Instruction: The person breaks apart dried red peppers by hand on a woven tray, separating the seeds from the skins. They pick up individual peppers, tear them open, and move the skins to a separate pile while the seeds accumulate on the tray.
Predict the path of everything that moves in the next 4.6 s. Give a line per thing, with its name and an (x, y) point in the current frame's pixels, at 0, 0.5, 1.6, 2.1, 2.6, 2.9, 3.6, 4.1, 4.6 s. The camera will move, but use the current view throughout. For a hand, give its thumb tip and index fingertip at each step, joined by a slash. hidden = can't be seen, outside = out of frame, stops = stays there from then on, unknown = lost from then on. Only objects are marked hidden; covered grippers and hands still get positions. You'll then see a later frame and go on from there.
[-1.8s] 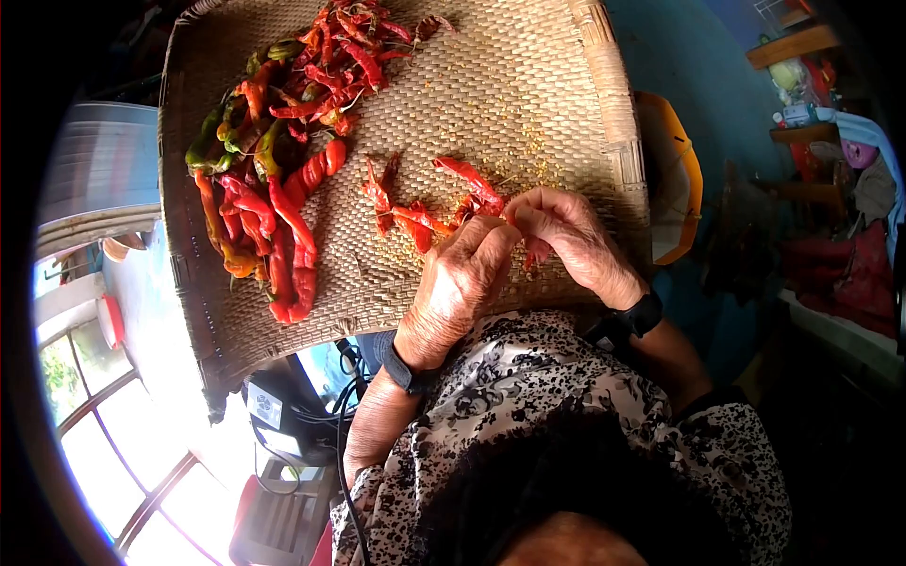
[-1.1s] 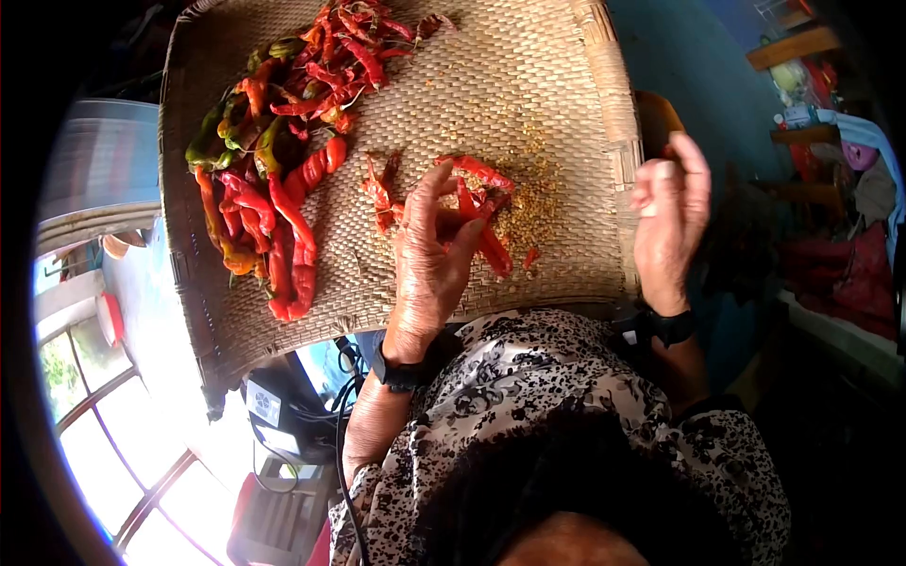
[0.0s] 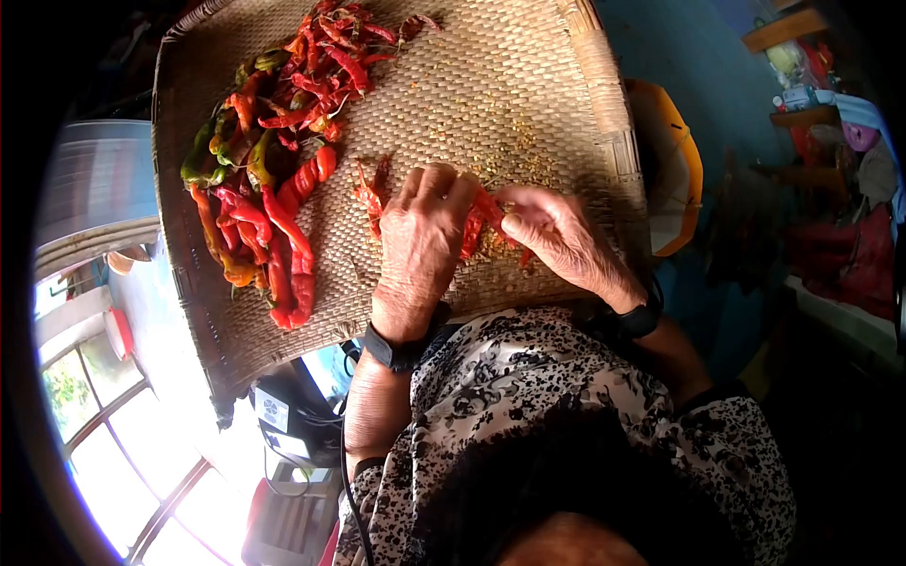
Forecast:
dried red pepper with pale stem: hidden hidden (485, 223) (499, 205) (510, 209) hidden hidden hidden hidden
dark red dried pepper: hidden hidden hidden hidden (486, 210) (486, 210) (486, 210) (483, 238) hidden
left hand: (466, 199)/(469, 181) (449, 237)/(446, 209) (444, 241)/(440, 221) (497, 253)/(483, 235) (493, 245)/(481, 237) (493, 244)/(487, 232) (487, 226)/(475, 201) (481, 225)/(476, 202) (489, 238)/(473, 220)
right hand: (504, 212)/(499, 204) (575, 171)/(555, 183) (573, 183)/(544, 186) (491, 235)/(494, 238) (507, 230)/(502, 232) (498, 243)/(495, 242) (543, 203)/(530, 200) (498, 225)/(503, 221) (565, 183)/(543, 178)

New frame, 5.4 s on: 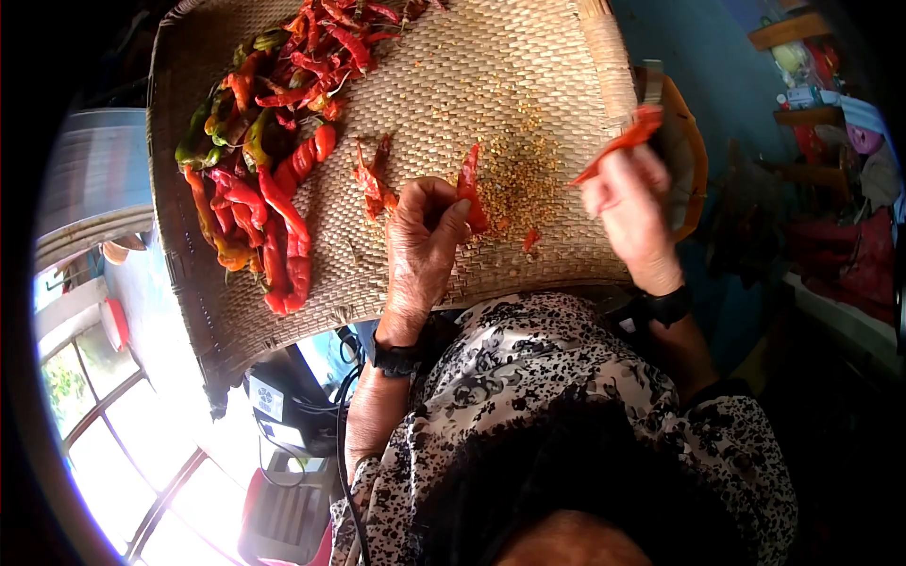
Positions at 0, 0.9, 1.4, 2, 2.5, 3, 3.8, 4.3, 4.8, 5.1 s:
pointed dried red pepper: (469, 178) (648, 144) hidden hidden hidden hidden hidden hidden hidden hidden
slim orange-red pepper: hidden (440, 199) (458, 176) (518, 212) hidden hidden hidden hidden hidden hidden
thin orange dried pepper: (371, 183) (371, 183) (371, 183) (371, 183) (371, 183) (371, 183) (439, 204) (480, 219) hidden hidden
left hand: (468, 201)/(462, 195) (418, 205)/(407, 189) (447, 208)/(436, 198) (486, 219)/(475, 207) (389, 191)/(369, 190) (490, 239)/(479, 215) (403, 164)/(400, 158) (464, 193)/(457, 185) (387, 149)/(388, 147) (386, 156)/(386, 150)
right hand: (617, 150)/(597, 152) (681, 133)/(656, 134) (494, 226)/(486, 207) (492, 234)/(492, 225) (670, 126)/(627, 120) (494, 214)/(501, 209) (574, 156)/(560, 158) (488, 222)/(495, 234) (657, 120)/(612, 112) (478, 219)/(476, 210)

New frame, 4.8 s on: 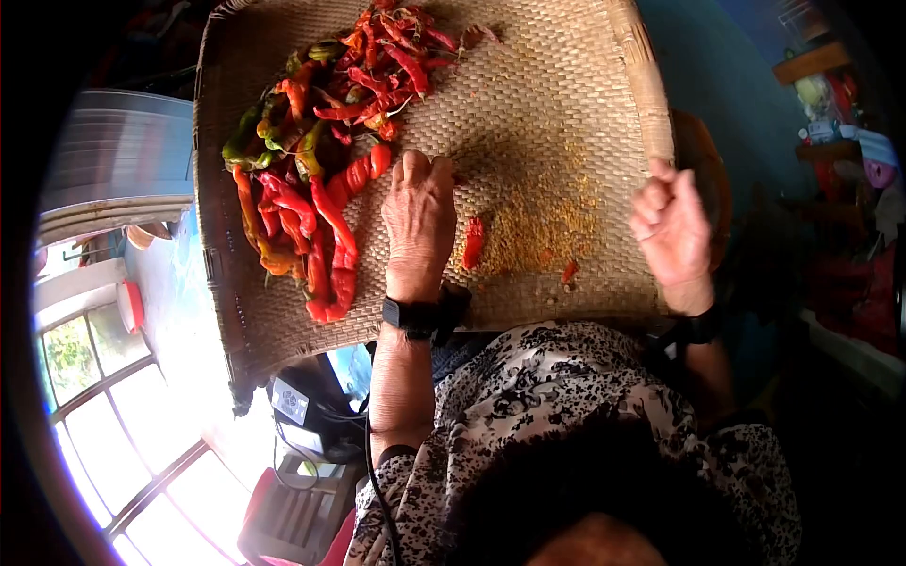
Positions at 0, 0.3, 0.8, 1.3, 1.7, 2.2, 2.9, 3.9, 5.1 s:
bunch of dried red peppers: (389, 59) (389, 59) (389, 59) (389, 59) (389, 59) (414, 53) (433, 114) (508, 193) (508, 193)
small dried red pepper: (452, 178) (452, 178) (516, 237) hidden hidden hidden hidden hidden hidden
short red pepper piece: (473, 242) (473, 242) (477, 236) (482, 230) (570, 240) hidden hidden hidden hidden
left hand: (442, 176)/(444, 173) (440, 182)/(440, 176) (501, 245)/(496, 233) (481, 243)/(468, 226) (549, 236)/(532, 208) (413, 10)/outside (487, 68)/(462, 64) (371, 72)/(361, 64) (499, 155)/(494, 139)
right hand: (691, 169)/(653, 160) (527, 251)/(524, 242) (521, 236)/(520, 244) (621, 197)/(592, 189) (583, 216)/(578, 222) (690, 192)/(660, 178) (573, 259)/(563, 244) (557, 273)/(549, 260) (540, 228)/(531, 207)

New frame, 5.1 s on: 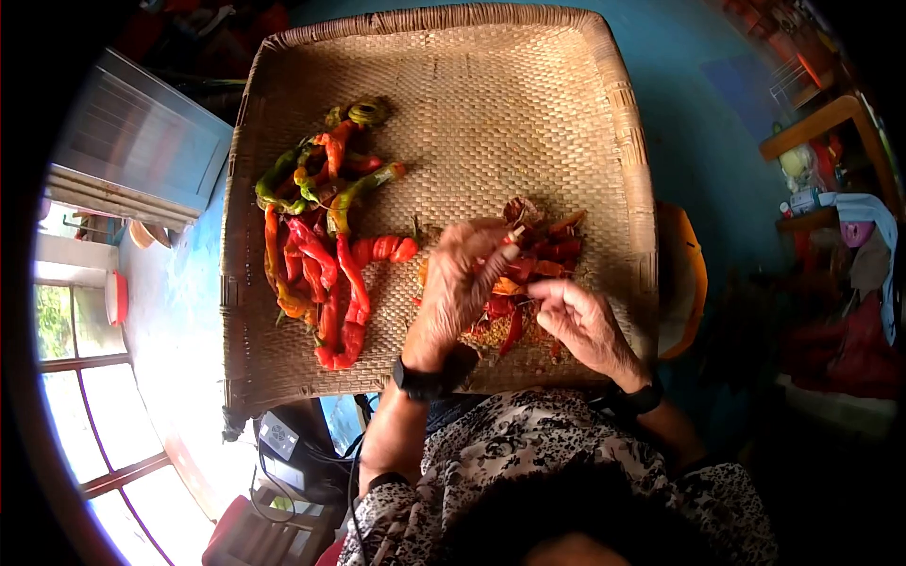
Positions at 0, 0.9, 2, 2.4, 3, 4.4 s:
thin dried red pepper: hidden hidden hidden hidden (550, 254) (695, 253)
plump fresh red pepper: (384, 250) (374, 243) (367, 217) (368, 224) stops
left hand: (514, 247)/(511, 232) (416, 258)/(411, 229) (356, 228)/(350, 220) (317, 219)/(312, 226) (259, 230)/(263, 223) (522, 274)/(502, 254)
right hand: (539, 310)/(532, 290) (525, 331)/(514, 296) (574, 290)/(571, 266) (537, 301)/(532, 276) (535, 278)/(535, 272) (713, 247)/(722, 232)

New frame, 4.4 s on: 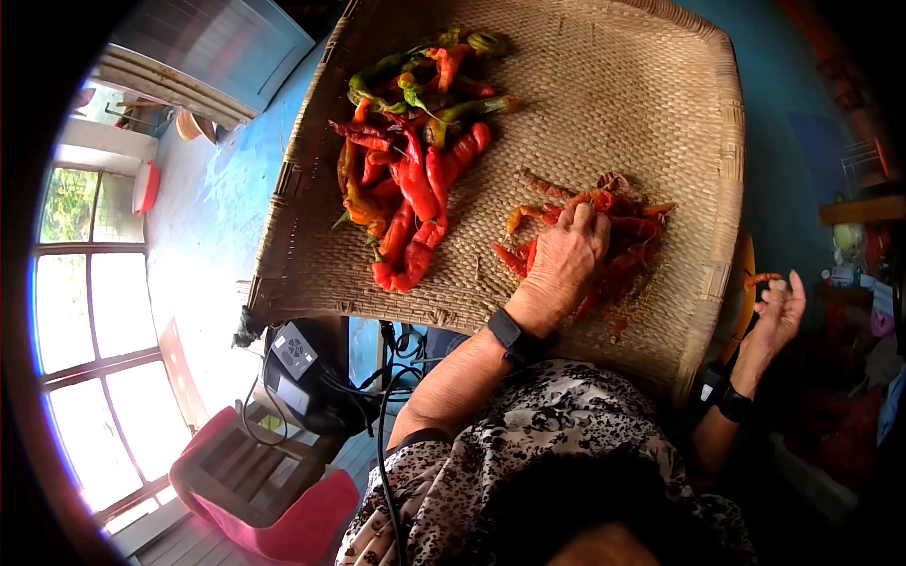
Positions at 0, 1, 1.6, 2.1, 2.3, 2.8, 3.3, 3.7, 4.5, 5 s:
pale dried pepper: hidden hidden (602, 191) (670, 286) (700, 283) (752, 269) hidden hidden hidden hidden
brownish dried pepper: (546, 185) (546, 185) (546, 185) (546, 185) (546, 185) (551, 194) (628, 241) (640, 264) hidden hidden
red pepper scrap: hidden hidden hidden hidden hidden (713, 266) (685, 312) stops
left hand: (615, 244)/(601, 218) (588, 210)/(583, 208) (596, 194)/(594, 180) (623, 264)/(629, 253) (564, 205)/(571, 191) (542, 194)/(547, 186) (618, 248)/(617, 237) (626, 272)/(630, 264) (548, 245)/(540, 239) (654, 273)/(658, 248)
right hand: (780, 278)/(789, 268) (764, 257)/(747, 248) (623, 273)/(620, 262) (629, 267)/(625, 253) (684, 257)/(658, 240) (760, 255)/(739, 253) (777, 267)/(760, 271) (756, 286)/(752, 268) (765, 283)/(743, 262) (574, 314)/(539, 318)

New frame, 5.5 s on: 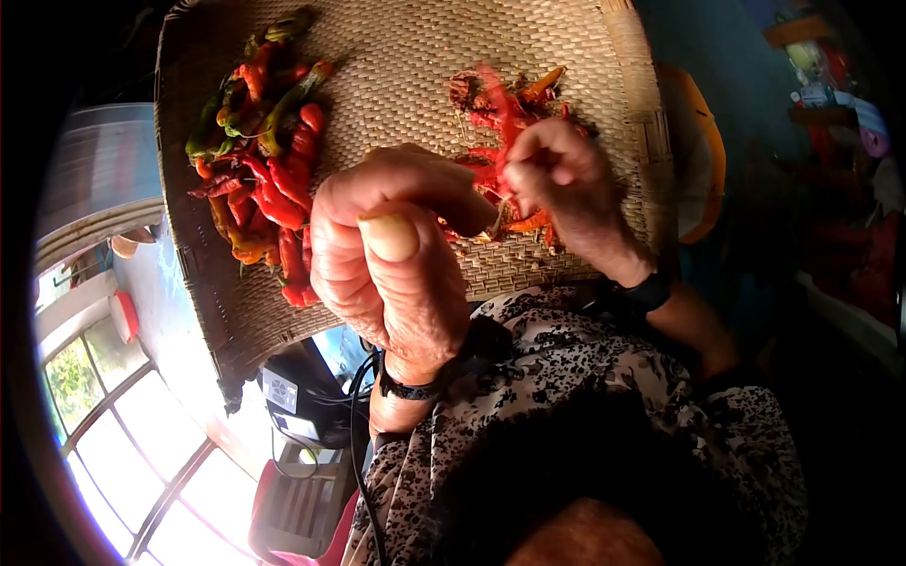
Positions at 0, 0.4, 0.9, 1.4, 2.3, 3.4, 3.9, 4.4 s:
red pepper scrap: (599, 200) (599, 200) (662, 163) (714, 134) hidden hidden hidden hidden
left hand: (377, 239)/(438, 159) (570, 209)/(569, 200) (480, 158)/(469, 140) (520, 183)/(514, 165) (527, 179)/(531, 174) (500, 198)/(501, 176) (497, 200)/(497, 194) (428, 181)/(426, 169)
right hand: (513, 162)/(513, 162) (702, 142)/(699, 126) (571, 205)/(572, 186) (708, 136)/(720, 114) (588, 187)/(586, 152) (566, 200)/(558, 184) (508, 221)/(517, 204) (530, 218)/(526, 200)

